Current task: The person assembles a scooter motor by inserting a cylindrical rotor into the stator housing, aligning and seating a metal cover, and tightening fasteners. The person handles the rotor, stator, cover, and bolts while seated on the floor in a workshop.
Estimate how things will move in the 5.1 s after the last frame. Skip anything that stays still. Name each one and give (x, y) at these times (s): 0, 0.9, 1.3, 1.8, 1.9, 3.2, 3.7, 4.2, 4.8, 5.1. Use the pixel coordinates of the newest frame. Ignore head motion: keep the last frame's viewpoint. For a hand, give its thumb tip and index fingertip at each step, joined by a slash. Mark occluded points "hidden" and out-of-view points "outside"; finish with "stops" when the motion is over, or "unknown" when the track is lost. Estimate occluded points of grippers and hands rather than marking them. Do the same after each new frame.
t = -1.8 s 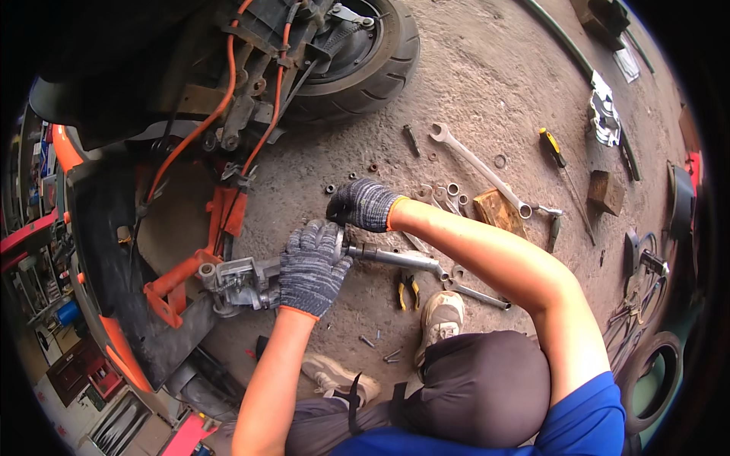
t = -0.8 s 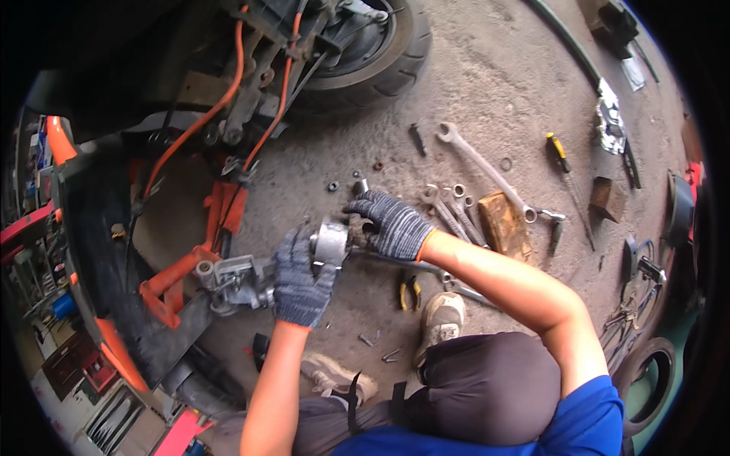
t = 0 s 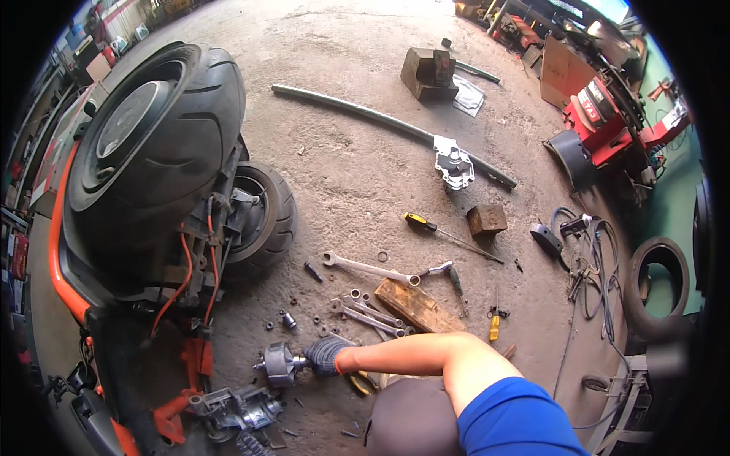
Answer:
cylindrical metal rotor with shaft: (279, 365) (264, 404) (279, 417) (288, 420) (281, 419) (286, 403) (281, 411) (288, 399) stops
cast aluminium housing with bracket: (237, 410) (247, 398) (245, 404) (240, 425) (240, 427) (240, 416) (240, 418) (232, 425) (242, 411) (235, 413)
left hand: (234, 419)/(223, 408) (254, 416)/(250, 399) (238, 402)/(235, 383) (235, 410)/(233, 389) (241, 409)/(236, 396) (249, 403)/(243, 391) (247, 402)/(241, 391) (238, 406)/(234, 395) (251, 400)/(248, 381) (262, 404)/(255, 386)
right hand: (318, 366)/(314, 361) (296, 439)/(283, 416) (307, 446)/(302, 433) (315, 444)/(309, 425) (313, 442)/(305, 423) (317, 427)/(311, 413) (304, 432)/(305, 416) (334, 429)/(332, 411) (344, 428)/(339, 407) (348, 430)/(344, 407)

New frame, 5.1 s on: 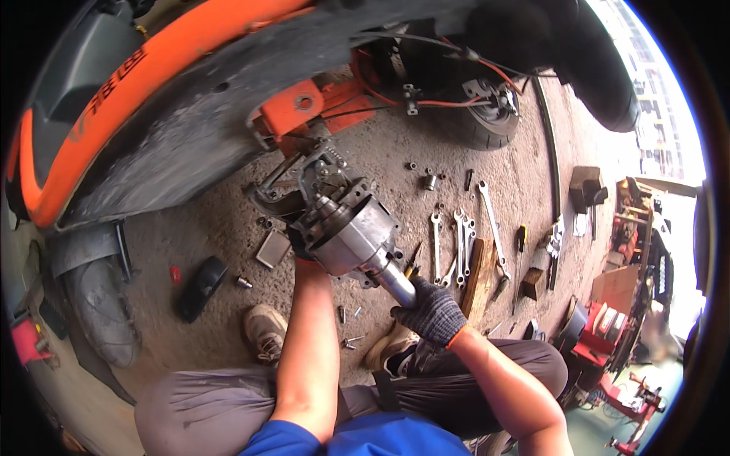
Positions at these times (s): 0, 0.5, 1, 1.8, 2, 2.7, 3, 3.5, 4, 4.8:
cylindrical metal rotor with shaft: (355, 238) (343, 233) (335, 235) (313, 234) (319, 227) (317, 231) (328, 239) (335, 238) (331, 246) (331, 249)
cast aluminium housing with bracket: (316, 188) (303, 181) (300, 180) (302, 165) (305, 167) (292, 175) (299, 178) (307, 176) (305, 180) (301, 182)
left hand: (327, 210)/(334, 188) (301, 207)/(327, 190) (314, 216)/(325, 199) (308, 217)/(329, 200) (295, 229)/(318, 213) (290, 201)/(313, 183) (275, 204)/(299, 180) (261, 204)/(278, 177) (282, 203)/(308, 179) (288, 199)/(313, 179)
right hand: (396, 314)/(409, 291) (399, 313)/(409, 295) (392, 314)/(401, 295) (364, 351)/(373, 313) (368, 362)/(374, 301) (394, 288)/(405, 246) (394, 251)/(407, 204) (395, 239)/(386, 202) (400, 252)/(379, 216) (374, 216)/(369, 213)

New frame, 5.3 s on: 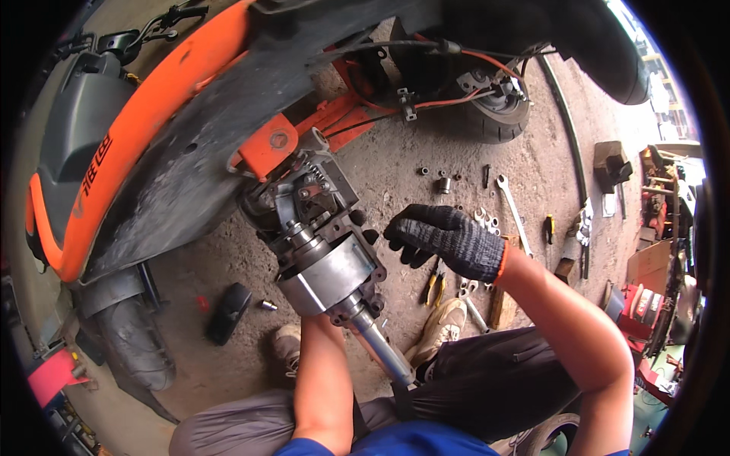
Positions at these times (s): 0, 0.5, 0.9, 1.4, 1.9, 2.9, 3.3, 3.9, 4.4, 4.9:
cylindrical metal rotor with shaft: (327, 277) (332, 274) (369, 252) (380, 245) (370, 245) (374, 253) (370, 247) (372, 257) (380, 267) (359, 277)
cast aluminium housing with bracket: (302, 205) (299, 202) (316, 202) (311, 213) (309, 213) (319, 204) (317, 198) (314, 216) (318, 218) (313, 227)
left hand: (298, 232)/(337, 212) (310, 233)/(340, 218) (270, 241)/(295, 197) (282, 234)/(327, 192) (282, 235)/(318, 194) (281, 244)/(320, 198) (287, 242)/(314, 206) (286, 248)/(321, 204) (288, 259)/(317, 219) (303, 249)/(335, 214)
right hand: (400, 228)/(387, 229) (403, 238)/(394, 218) (397, 239)/(396, 182) (364, 285)/(397, 175) (358, 282)/(378, 187) (402, 235)/(421, 164) (550, 245)/(549, 240) (446, 194)/(437, 185) (333, 167)/(322, 166) (329, 198)/(322, 185)

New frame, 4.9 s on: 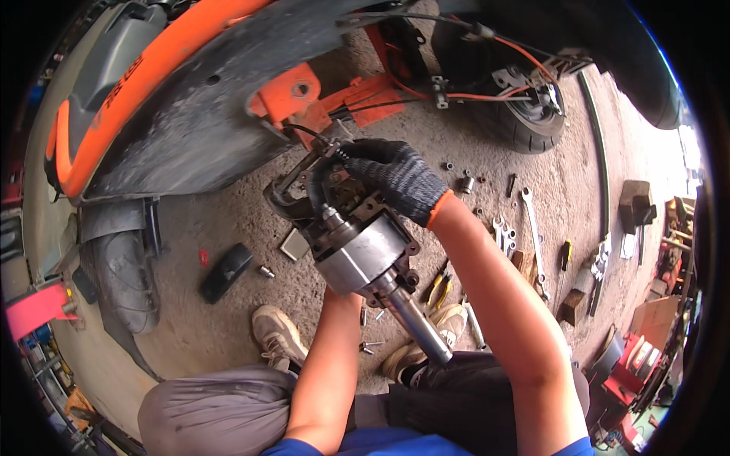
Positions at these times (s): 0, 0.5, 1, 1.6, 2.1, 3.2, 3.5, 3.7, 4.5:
cylindrical metal rotor with shaft: (363, 255) (369, 248) (378, 238) (385, 240) (400, 236) (372, 243) (368, 244) (378, 233) (368, 237)
cast aluminium housing with bracket: (325, 194) (319, 192) (330, 189) (336, 179) (344, 178) (322, 185) (313, 183) (325, 175) (307, 189)
left hand: (312, 216)/(350, 186) (311, 209)/(343, 186) (309, 207)/(338, 184) (326, 205)/(353, 180) (413, 207)/(407, 172) (309, 211)/(341, 192) (318, 206)/(344, 190) (333, 197)/(360, 180) (323, 211)/(321, 202)
right hand: (346, 165)/(342, 154) (340, 160)/(347, 150) (359, 162)/(357, 150) (356, 152)/(359, 137) (357, 139)/(363, 139) (350, 146)/(344, 151) (332, 158)/(339, 156) (345, 147)/(349, 143) (341, 165)/(341, 158)

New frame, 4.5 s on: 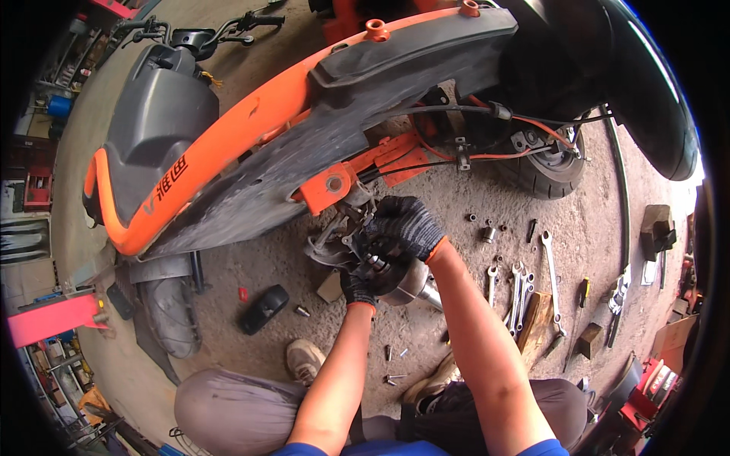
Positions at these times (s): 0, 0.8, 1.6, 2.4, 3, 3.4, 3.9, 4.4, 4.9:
cast aluminium housing with bracket: (348, 237) (368, 224) (363, 225) (364, 226) (364, 225) (365, 231) (367, 230) (364, 229) (362, 235)
left hand: (361, 254)/(360, 245) (359, 232)/(368, 198) (344, 230)/(343, 211) (345, 234)/(348, 219) (348, 232)/(355, 212) (349, 233)/(352, 220) (354, 233)/(355, 222) (347, 235)/(354, 216) (356, 229)/(345, 202)
right hand: (379, 224)/(378, 216) (377, 228)/(377, 216) (371, 237)/(373, 226) (371, 245)/(374, 235) (371, 244)/(376, 230) (373, 254)/(377, 241) (371, 250)/(374, 241) (371, 250)/(376, 237) (374, 248)/(378, 235)

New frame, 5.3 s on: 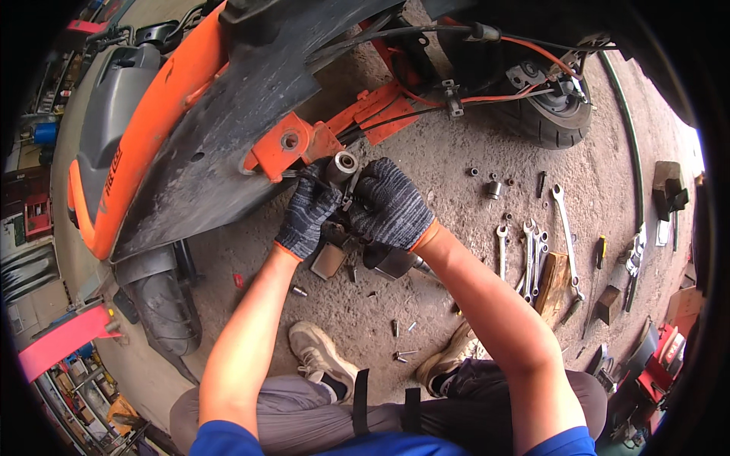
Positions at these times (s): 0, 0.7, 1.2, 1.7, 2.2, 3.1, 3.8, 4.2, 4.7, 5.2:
cylindrical metal rotor with shaft: (390, 260) (390, 260) (390, 260) (390, 260) (390, 260) (404, 262) (385, 275) (393, 268) (389, 274) (366, 292)
cast aluminium housing with bracket: (343, 205) (345, 203) (344, 204) (348, 211) (359, 201) (357, 200) (350, 205) (349, 199) (338, 195) (328, 187)
left hand: (339, 190)/(330, 160) (341, 188)/(333, 161) (339, 176)/(330, 157) (353, 167)/(337, 156) (346, 165)/(339, 157) (337, 159)/(317, 156) (363, 222)/(392, 196) (351, 223)/(368, 201) (348, 222)/(377, 190) (331, 209)/(346, 188)
right hand: (351, 213)/(352, 195) (356, 208)/(350, 183) (360, 196)/(364, 179) (356, 194)/(363, 165) (415, 213)/(410, 207) (439, 189)/(408, 208) (438, 194)/(423, 226) (473, 229)/(457, 238) (470, 357)/(478, 313) (468, 378)/(478, 324)

